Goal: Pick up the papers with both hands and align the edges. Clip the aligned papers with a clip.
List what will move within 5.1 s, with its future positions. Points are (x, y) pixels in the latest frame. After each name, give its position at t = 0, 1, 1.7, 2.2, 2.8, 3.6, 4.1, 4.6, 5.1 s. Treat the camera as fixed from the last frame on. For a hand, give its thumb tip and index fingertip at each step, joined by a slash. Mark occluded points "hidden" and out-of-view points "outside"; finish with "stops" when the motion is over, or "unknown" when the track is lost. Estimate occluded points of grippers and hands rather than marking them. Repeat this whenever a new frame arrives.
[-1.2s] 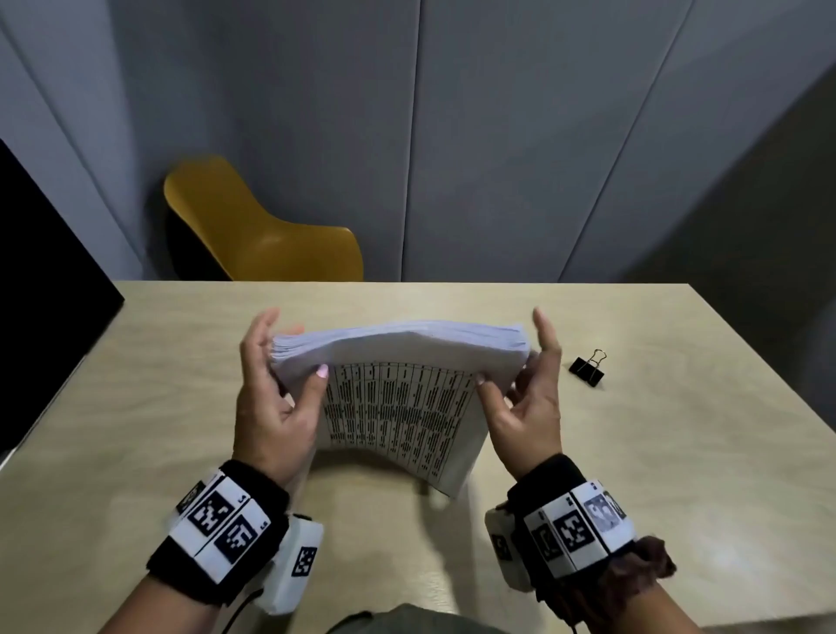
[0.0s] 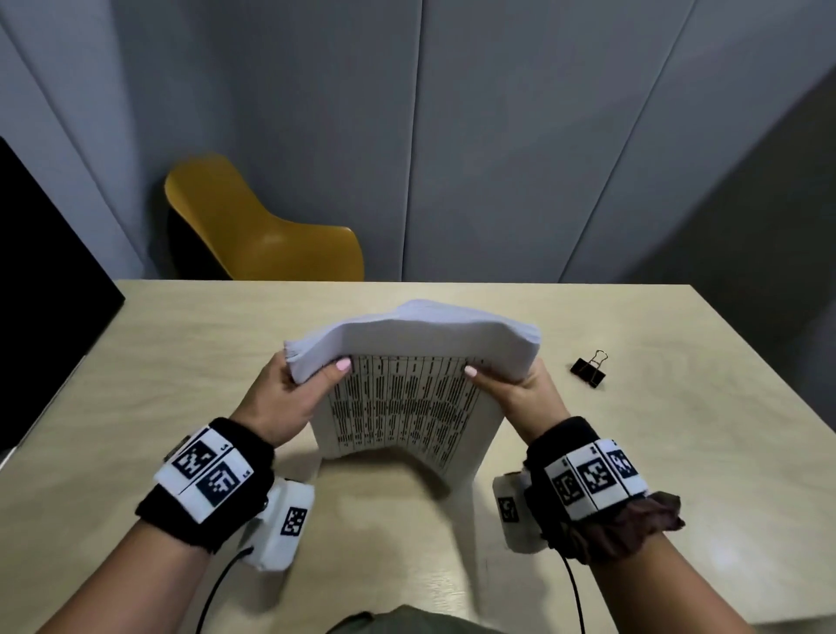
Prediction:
stack of printed papers: (408, 390) (416, 403) (413, 411) (417, 418) (423, 406) (402, 482) (409, 470) (409, 481) (399, 498)
black binder clip: (588, 371) (588, 371) (588, 371) (588, 371) (588, 371) (588, 371) (576, 359) (463, 403) (449, 489)
left hand: (353, 359)/(363, 340) (323, 364)/(343, 314) (313, 358)/(322, 337) (346, 407)/(349, 344) (380, 422)/(375, 388) (371, 446)/(354, 434) (375, 445)/(365, 434) (377, 455)/(366, 442) (364, 477)/(354, 453)
right hand: (464, 372)/(464, 367) (512, 366)/(510, 306) (544, 362)/(522, 344) (487, 392)/(501, 339) (471, 416)/(469, 397) (493, 435)/(495, 423) (578, 370)/(588, 363) (472, 409)/(470, 396) (437, 452)/(451, 445)

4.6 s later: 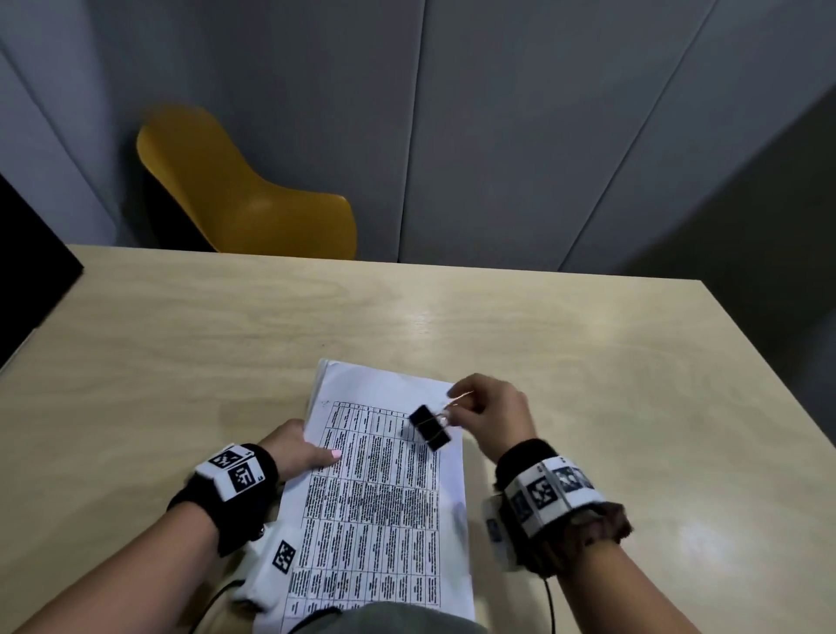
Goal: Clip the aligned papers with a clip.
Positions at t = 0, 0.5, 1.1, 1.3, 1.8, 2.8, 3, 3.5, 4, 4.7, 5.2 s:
stack of printed papers: (376, 488) (363, 508) (361, 522) (362, 521) (365, 529) (372, 532) (372, 531) (377, 531) (382, 527) (366, 521) (371, 459)
black binder clip: (430, 426) (401, 533) (418, 562) (424, 564) (379, 495) (382, 445) (376, 444) (386, 460) (404, 438) (368, 417) (362, 373)
left hand: (342, 459)/(334, 441) (324, 486)/(319, 455) (319, 497)/(304, 474) (319, 496)/(308, 473) (324, 504)/(317, 475) (340, 490)/(328, 482) (335, 495)/(318, 486) (342, 491)/(341, 480) (347, 501)/(336, 472) (337, 494)/(330, 458) (336, 423)/(302, 366)
right hand: (447, 418)/(446, 405) (405, 465)/(421, 459) (433, 536)/(455, 538) (438, 506)/(456, 522) (397, 459)/(411, 462) (412, 406)/(403, 375) (405, 424)/(390, 364) (395, 413)/(402, 420) (395, 441)/(406, 416) (448, 406)/(485, 374) (434, 431)/(440, 407)

